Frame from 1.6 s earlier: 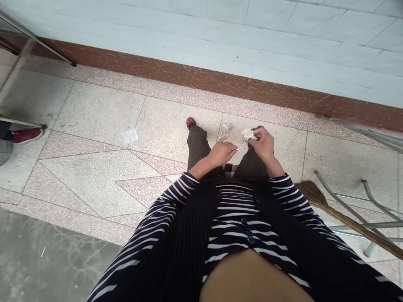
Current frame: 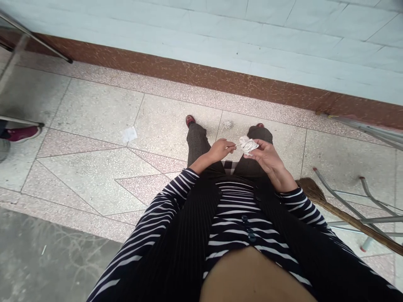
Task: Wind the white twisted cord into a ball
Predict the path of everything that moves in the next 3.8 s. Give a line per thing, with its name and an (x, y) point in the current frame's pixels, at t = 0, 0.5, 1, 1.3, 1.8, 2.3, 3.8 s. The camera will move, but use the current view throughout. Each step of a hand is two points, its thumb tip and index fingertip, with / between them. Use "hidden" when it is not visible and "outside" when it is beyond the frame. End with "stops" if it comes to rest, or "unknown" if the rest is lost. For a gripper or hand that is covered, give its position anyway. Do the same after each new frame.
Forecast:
white twisted cord bundle: (247, 145) (235, 156) (244, 142) (242, 156) (238, 155) (252, 131) (243, 139)
left hand: (235, 148)/(233, 154) (235, 147)/(235, 151) (237, 152)/(236, 155) (233, 146)/(234, 150) (235, 149)/(233, 153) (239, 148)/(236, 154) (236, 140)/(236, 146)
right hand: (247, 149)/(249, 143) (237, 161)/(238, 154) (245, 146)/(249, 139) (243, 159)/(244, 150) (240, 157)/(242, 150) (248, 138)/(255, 132) (241, 144)/(243, 135)

